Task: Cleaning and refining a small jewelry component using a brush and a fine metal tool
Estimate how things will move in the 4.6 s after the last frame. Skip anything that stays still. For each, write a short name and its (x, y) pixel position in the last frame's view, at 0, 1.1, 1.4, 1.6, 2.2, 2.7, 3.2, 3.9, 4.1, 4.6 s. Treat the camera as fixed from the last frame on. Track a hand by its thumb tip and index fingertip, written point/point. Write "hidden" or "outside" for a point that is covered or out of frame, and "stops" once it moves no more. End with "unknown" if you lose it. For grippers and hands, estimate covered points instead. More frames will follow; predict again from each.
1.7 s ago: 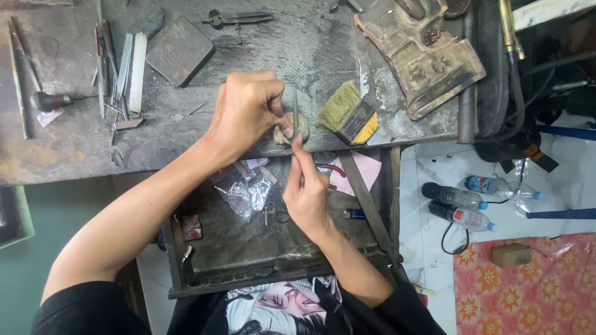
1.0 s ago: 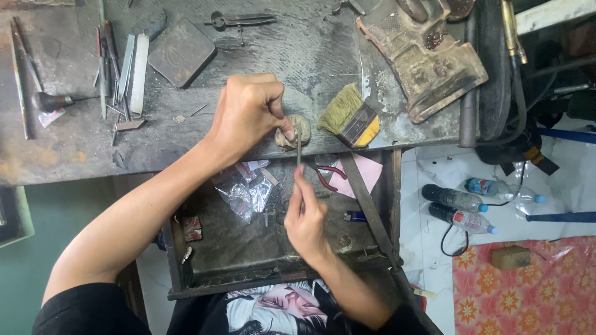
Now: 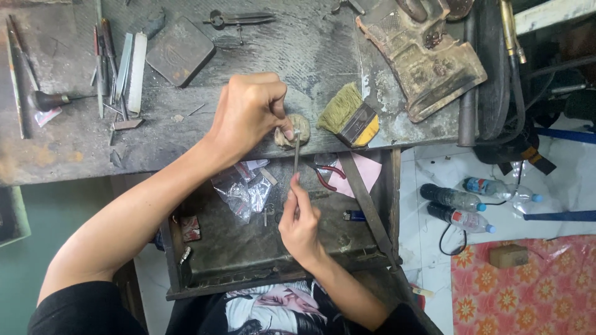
slim metal needle file: (297, 158) (297, 122) (303, 155) (293, 114) (293, 118) (295, 122) (300, 131) (300, 139) (296, 117) (299, 122)
right hand: (292, 193)/(289, 176) (300, 165)/(291, 148) (307, 189)/(297, 173) (303, 160)/(292, 143) (307, 166)/(295, 147) (313, 182)/(300, 166) (314, 175)/(301, 159) (307, 180)/(298, 164) (303, 162)/(296, 142) (301, 168)/(293, 151)

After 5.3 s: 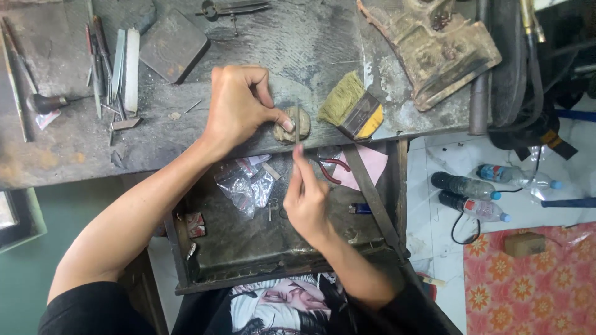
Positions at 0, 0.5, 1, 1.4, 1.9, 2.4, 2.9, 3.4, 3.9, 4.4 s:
slim metal needle file: (297, 128) (297, 110) (295, 102) (296, 131) (297, 104) (295, 101) (292, 97) (293, 103) (295, 112) (298, 124)
right hand: (296, 170)/(291, 151) (295, 156)/(289, 139) (297, 152)/(292, 132) (286, 174)/(288, 152) (295, 156)/(291, 133) (295, 158)/(290, 135) (298, 154)/(291, 129) (295, 161)/(290, 137) (295, 162)/(290, 139) (293, 171)/(291, 148)

